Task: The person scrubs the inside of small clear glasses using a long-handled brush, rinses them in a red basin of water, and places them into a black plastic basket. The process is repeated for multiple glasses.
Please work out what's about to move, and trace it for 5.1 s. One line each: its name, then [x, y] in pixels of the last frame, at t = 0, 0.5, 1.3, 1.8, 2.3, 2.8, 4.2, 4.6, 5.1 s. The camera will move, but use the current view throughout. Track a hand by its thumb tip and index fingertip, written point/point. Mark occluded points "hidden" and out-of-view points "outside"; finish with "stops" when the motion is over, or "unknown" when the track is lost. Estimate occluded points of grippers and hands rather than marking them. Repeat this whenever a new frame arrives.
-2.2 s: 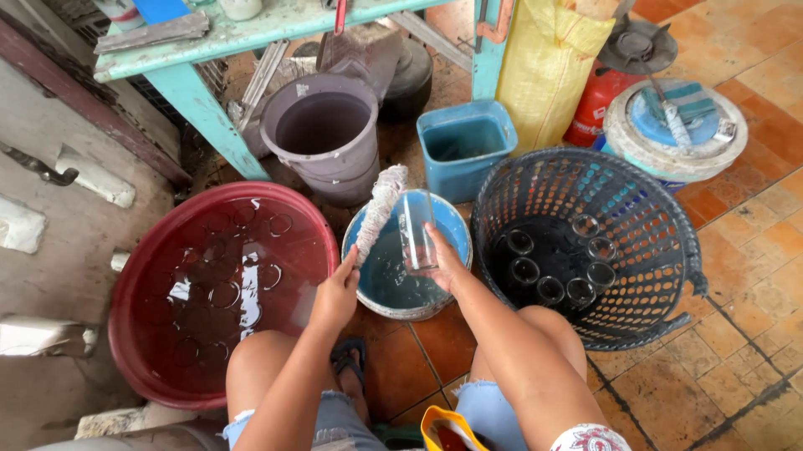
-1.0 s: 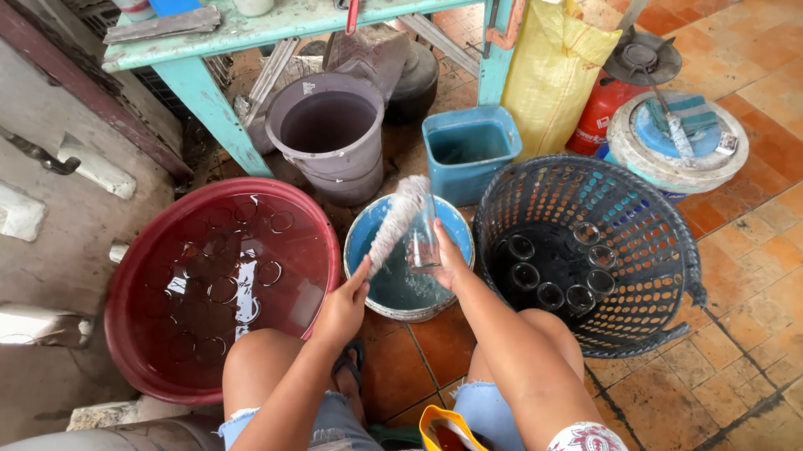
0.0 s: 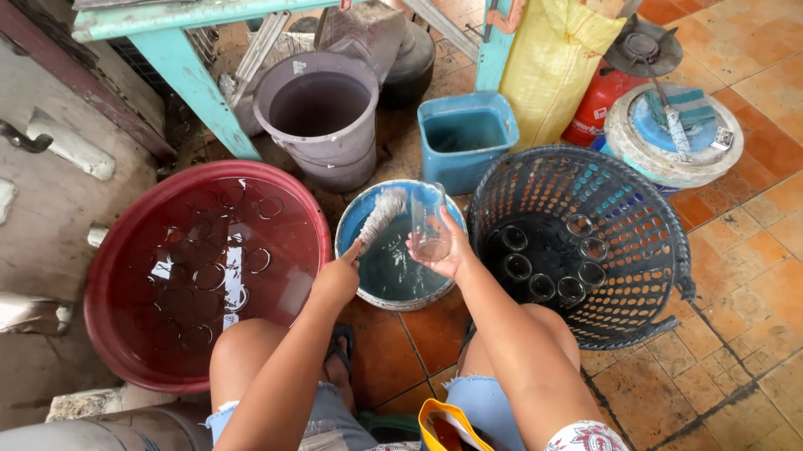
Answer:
cloth-wrapped long-handled brush: [374, 223] [378, 248] [381, 234] [376, 220] [387, 264] [403, 252] [401, 233] [391, 217] [389, 217]
clear drinking glass: [430, 222] [439, 219] [418, 231] [417, 231] [427, 211] [434, 221] [433, 214] [427, 220] [430, 226]
left hand: [357, 264]/[363, 243] [348, 302]/[351, 282] [354, 292]/[359, 264] [355, 277]/[357, 251] [365, 294]/[367, 279] [359, 309]/[368, 279] [367, 295]/[373, 264] [361, 280]/[365, 250] [360, 272]/[363, 246]
right hand: [440, 204]/[429, 218] [446, 203]/[442, 211] [434, 209]/[422, 218] [428, 213]/[419, 221] [442, 202]/[433, 202] [445, 202]/[417, 214] [445, 205]/[439, 208] [443, 212]/[418, 206] [445, 211]/[428, 216]

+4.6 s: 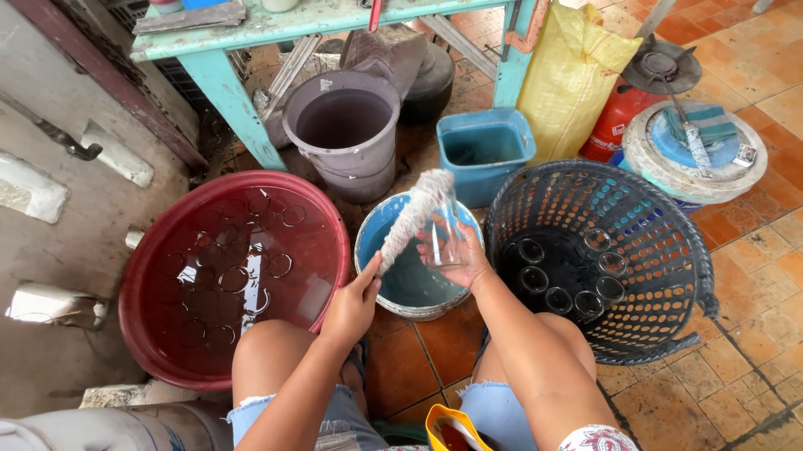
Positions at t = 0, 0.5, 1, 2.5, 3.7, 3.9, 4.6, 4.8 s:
cloth-wrapped long-handled brush: [408, 223] [405, 225] [407, 269] [417, 260] [425, 267] [398, 232] [399, 257] [414, 269]
left hand: [377, 283]/[382, 254] [376, 276]/[379, 252] [385, 289]/[383, 285] [385, 315]/[389, 287] [387, 329]/[393, 299] [376, 294]/[377, 266] [369, 313]/[374, 293] [373, 327]/[380, 299]
right hand: [458, 221]/[434, 215] [459, 221]/[443, 226] [469, 210]/[451, 212] [463, 216]/[438, 229] [463, 221]/[442, 229] [460, 224]/[438, 229] [466, 218]/[451, 226] [458, 220]/[444, 226]

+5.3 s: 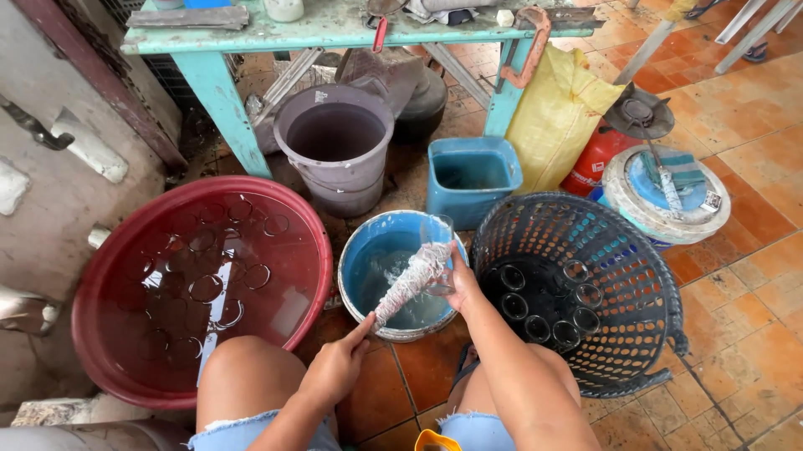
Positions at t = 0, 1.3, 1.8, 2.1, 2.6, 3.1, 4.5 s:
cloth-wrapped long-handled brush: [406, 284] [389, 252] [378, 238] [381, 293] [397, 292] [408, 293] [390, 257]
left hand: [364, 344]/[375, 314] [360, 307]/[368, 278] [356, 287]/[362, 261] [367, 308]/[373, 306] [351, 347]/[364, 319] [357, 353]/[371, 323] [357, 312]/[364, 284]
right hand: [454, 242]/[443, 248] [437, 246]/[430, 250] [436, 247]/[428, 248] [449, 243]/[434, 250] [450, 248]/[440, 260] [448, 246]/[435, 252] [441, 250]/[425, 253]

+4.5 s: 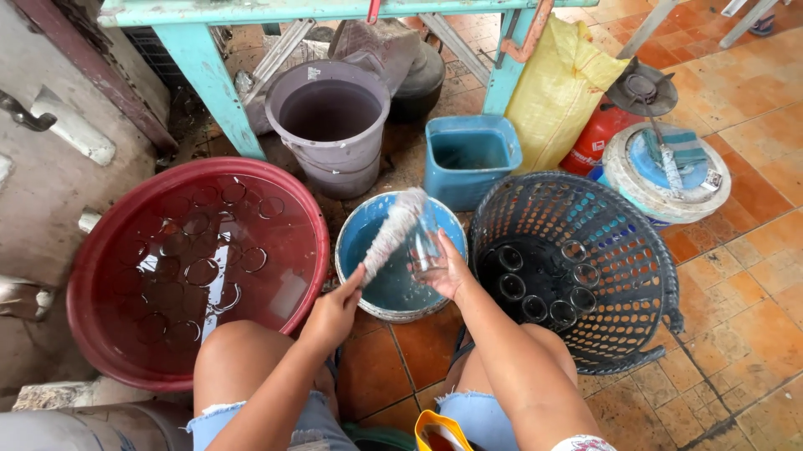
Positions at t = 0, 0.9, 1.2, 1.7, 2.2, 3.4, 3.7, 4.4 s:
cloth-wrapped long-handled brush: [388, 238] [377, 217] [374, 271] [387, 265] [409, 266] [406, 263] [375, 230] [345, 233]
clear drinking glass: [424, 242] [426, 236] [433, 228] [436, 236] [437, 235] [434, 239] [433, 239] [420, 238]
left hand: [355, 293]/[362, 265] [350, 272]/[356, 246] [356, 292]/[364, 282] [348, 322]/[357, 293] [365, 325]/[376, 296] [362, 327]/[372, 294] [346, 267]/[356, 247] [290, 279]/[301, 262]
right hand: [439, 229]/[423, 233] [446, 231]/[423, 231] [453, 229]/[430, 223] [451, 224]/[437, 232] [450, 229]/[432, 237] [456, 228]/[424, 230] [447, 231]/[427, 231] [417, 266]/[438, 226]

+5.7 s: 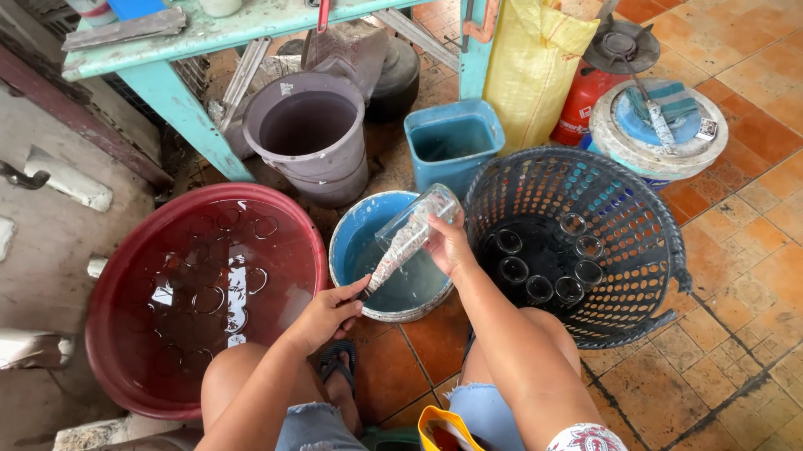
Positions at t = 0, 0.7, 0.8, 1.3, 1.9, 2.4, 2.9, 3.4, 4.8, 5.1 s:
cloth-wrapped long-handled brush: [399, 251] [405, 256] [401, 258] [352, 254] [336, 250] [342, 242] [331, 242] [341, 260] [417, 249] [419, 241]
clear drinking glass: [419, 219] [424, 225] [423, 228] [445, 224] [418, 252] [407, 264] [413, 215] [452, 215] [431, 219] [435, 213]
left hand: [359, 307]/[367, 283] [368, 300]/[373, 286] [363, 297]/[366, 280] [294, 290]/[303, 278] [302, 275]/[306, 281] [309, 274]/[317, 262] [301, 278]/[305, 264] [292, 310]/[294, 294] [381, 308]/[391, 290] [368, 292]/[383, 264]
right hand: [426, 216]/[450, 200] [437, 207]/[438, 206] [433, 210]/[442, 210] [452, 202]/[486, 209] [400, 244]/[440, 230] [395, 239]/[421, 251] [404, 222]/[444, 187] [487, 186]/[485, 197] [480, 188]/[425, 194] [478, 170]/[439, 182]

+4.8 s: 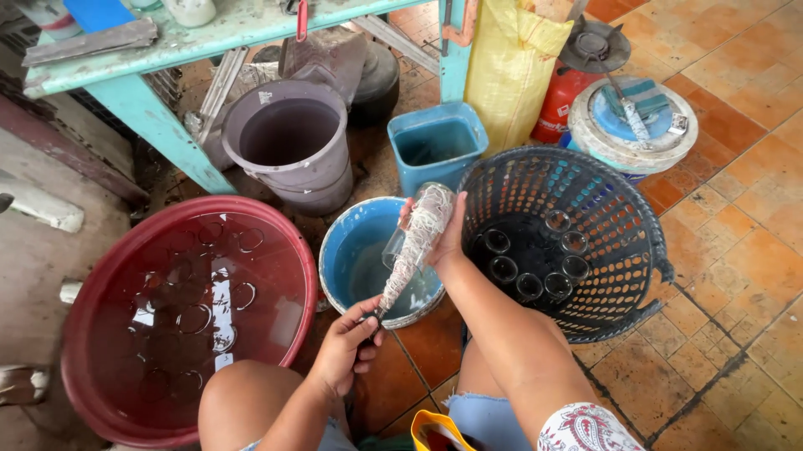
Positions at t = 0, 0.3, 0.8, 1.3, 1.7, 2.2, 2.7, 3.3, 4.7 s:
cloth-wrapped long-handled brush: [408, 257] [410, 248] [410, 250] [403, 253] [392, 245] [392, 248] [392, 252] [362, 270] [317, 238]
clear drinking glass: [420, 225] [424, 219] [422, 219] [418, 218] [408, 218] [409, 217] [429, 216] [431, 212] [392, 220]
left hand: [376, 319]/[384, 299] [361, 302]/[374, 273] [374, 305]/[378, 277] [368, 309]/[374, 282] [354, 303]/[362, 278] [356, 302]/[363, 277] [338, 306]/[355, 284] [325, 286]/[338, 286] [288, 282]/[296, 266]
right hand: [467, 192]/[412, 200] [464, 175]/[426, 188] [436, 179]/[408, 185] [436, 186]/[412, 178] [442, 179]/[433, 177] [438, 181]/[433, 172] [434, 188]/[446, 196] [439, 188]/[466, 202] [377, 238]/[404, 196]

